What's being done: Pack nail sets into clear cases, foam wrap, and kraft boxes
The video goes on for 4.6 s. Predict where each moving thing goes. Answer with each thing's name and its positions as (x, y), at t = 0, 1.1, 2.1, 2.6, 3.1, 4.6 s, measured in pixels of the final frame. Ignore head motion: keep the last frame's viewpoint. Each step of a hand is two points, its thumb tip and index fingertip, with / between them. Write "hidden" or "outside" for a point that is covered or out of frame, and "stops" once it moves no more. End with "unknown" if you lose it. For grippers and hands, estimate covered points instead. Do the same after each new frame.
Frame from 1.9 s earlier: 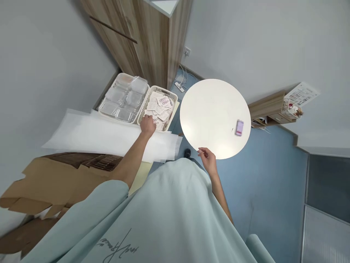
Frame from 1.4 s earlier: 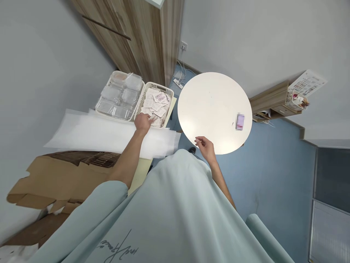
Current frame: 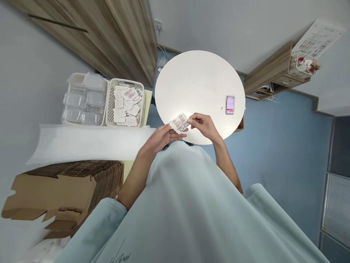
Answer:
white card of press-on nails: (180, 123) (172, 131) (183, 126) (183, 130) (184, 134) (181, 128)
left hand: (175, 121)/(184, 125) (160, 124)/(179, 128) (183, 135)/(174, 120) (176, 134)/(173, 125) (180, 143)/(188, 131) (175, 129)/(172, 124)
right hand: (186, 120)/(188, 124) (181, 125)/(177, 124) (186, 123)/(187, 124) (190, 124)/(190, 125) (188, 126)/(186, 126) (184, 126)/(187, 126)

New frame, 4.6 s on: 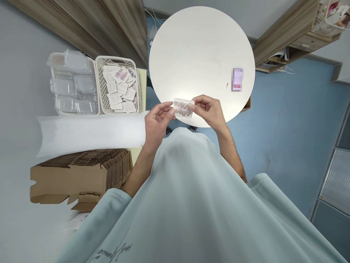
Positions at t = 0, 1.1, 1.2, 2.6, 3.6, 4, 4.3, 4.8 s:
white card of press-on nails: (183, 108) (182, 105) (181, 104) (184, 101) (187, 113) (180, 111) (177, 108) hidden
left hand: (176, 110)/(172, 104) (179, 113)/(166, 90) (178, 112)/(166, 90) (189, 114)/(178, 95) (183, 115)/(181, 111) (176, 114)/(175, 110) (170, 112)/(169, 107) (123, 107)/(122, 102)
right hand: (186, 105)/(190, 105) (185, 106)/(183, 96) (185, 105)/(184, 94) (187, 105)/(188, 110) (189, 108)/(192, 114) (183, 109)/(184, 112) (184, 109)/(185, 108) (156, 104)/(157, 105)

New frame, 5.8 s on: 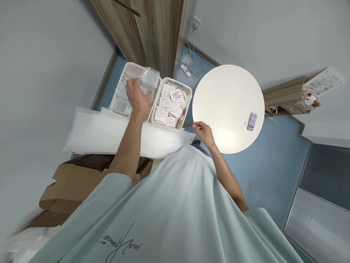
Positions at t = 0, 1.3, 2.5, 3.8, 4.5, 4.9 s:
clear hinged plastic case: (150, 78) (201, 122) (228, 140) (220, 142) (225, 144) (223, 139)
left hand: (155, 88)/(140, 79) (210, 133)/(201, 116) (244, 151)/(238, 137) (239, 155)/(230, 140) (238, 154)/(233, 141) (234, 134)/(227, 138)
right hand: (193, 125)/(192, 125) (210, 130)/(207, 115) (240, 148)/(237, 133) (230, 151)/(228, 136) (236, 151)/(232, 136) (239, 153)/(235, 144)

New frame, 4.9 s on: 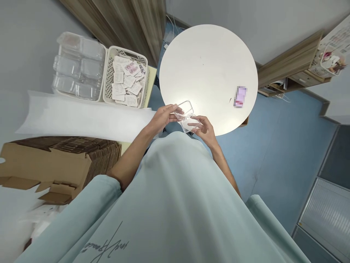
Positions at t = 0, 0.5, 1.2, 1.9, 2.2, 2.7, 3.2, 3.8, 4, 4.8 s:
white card of press-on nails: hidden hidden (180, 111) (182, 113) (190, 112) (189, 110) (184, 117) (184, 118) (185, 121) (187, 123)
clear hinged plastic case: (187, 117) (180, 112) (155, 115) (157, 116) (169, 112) (184, 109) (184, 109) (184, 110) (185, 113) (187, 116)
left hand: (180, 104)/(181, 112) (175, 106)/(176, 108) (147, 110)/(149, 112) (153, 112)/(153, 112) (167, 110)/(167, 108) (179, 106)/(180, 104) (180, 106)/(181, 103) (180, 107)/(181, 103) (181, 111)/(183, 107) (181, 116)/(182, 114)
right hand: (191, 129)/(193, 119) (184, 128)/(186, 122) (182, 115)/(184, 110) (186, 115)/(186, 113) (194, 112)/(196, 112) (193, 110)/(195, 109) (188, 116)/(187, 115) (187, 114)/(188, 112) (195, 104)/(195, 104) (193, 105)/(191, 102)

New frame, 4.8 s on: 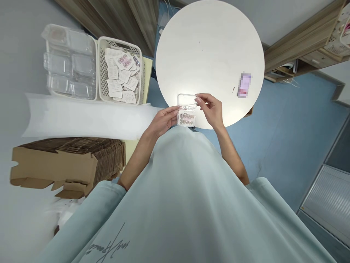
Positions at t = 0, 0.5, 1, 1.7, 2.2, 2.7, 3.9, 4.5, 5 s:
white card of press-on nails: (187, 118) (184, 111) (183, 110) (183, 108) (178, 104) (175, 103) stops
clear hinged plastic case: (187, 112) (184, 111) (183, 109) (183, 107) (178, 104) (175, 103) stops
long white foam wrap sheet: (87, 118) (87, 118) (87, 118) (87, 118) (87, 118) (87, 118) (87, 118) (87, 118) (79, 115)
left hand: (181, 111)/(182, 109) (177, 102)/(180, 102) (178, 105)/(178, 100) (179, 111)/(175, 107) (173, 108)/(170, 106) (170, 106)/(170, 104) (129, 126)/(124, 120) (127, 127)/(132, 124) (121, 127)/(126, 126)
right hand: (193, 99)/(191, 95) (190, 119)/(189, 114) (189, 115)/(191, 120) (187, 112)/(189, 117) (179, 108)/(182, 114) (179, 107)/(179, 110) (154, 111)/(153, 111) (133, 122)/(132, 122) (125, 122)/(125, 116)

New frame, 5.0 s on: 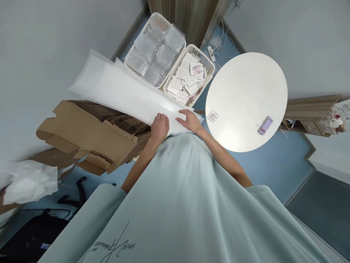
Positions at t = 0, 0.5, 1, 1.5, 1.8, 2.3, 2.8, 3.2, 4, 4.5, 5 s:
white card of press-on nails: (213, 117) (213, 117) (213, 117) (213, 117) hidden hidden hidden hidden (218, 126) (218, 127) hidden
clear hinged plastic case: (213, 117) (213, 117) (213, 117) (213, 117) (213, 117) (213, 117) (213, 117) (213, 117) (218, 126) stops
long white foam wrap sheet: (131, 92) (142, 98) (217, 94) (236, 117) (233, 116) (227, 110) (229, 109) (229, 108) (225, 105) stops
left hand: (166, 120)/(169, 120) (180, 114)/(178, 117) (240, 115)/(234, 117) (255, 128)/(250, 129) (235, 119)/(236, 118) (223, 110)/(222, 111) (209, 122)/(213, 118) (209, 120)/(213, 116) (213, 129)/(218, 123) (214, 129)/(218, 123) (216, 130)/(218, 123)
right hand: (176, 118)/(176, 113) (198, 113)/(197, 115) (248, 134)/(241, 133) (259, 132)/(249, 131) (257, 127)/(252, 128) (239, 123)/(239, 126) (239, 122)/(238, 123) (235, 124)/(236, 123) (232, 125)/(231, 123) (229, 131)/(228, 131) (224, 129)/(223, 131)

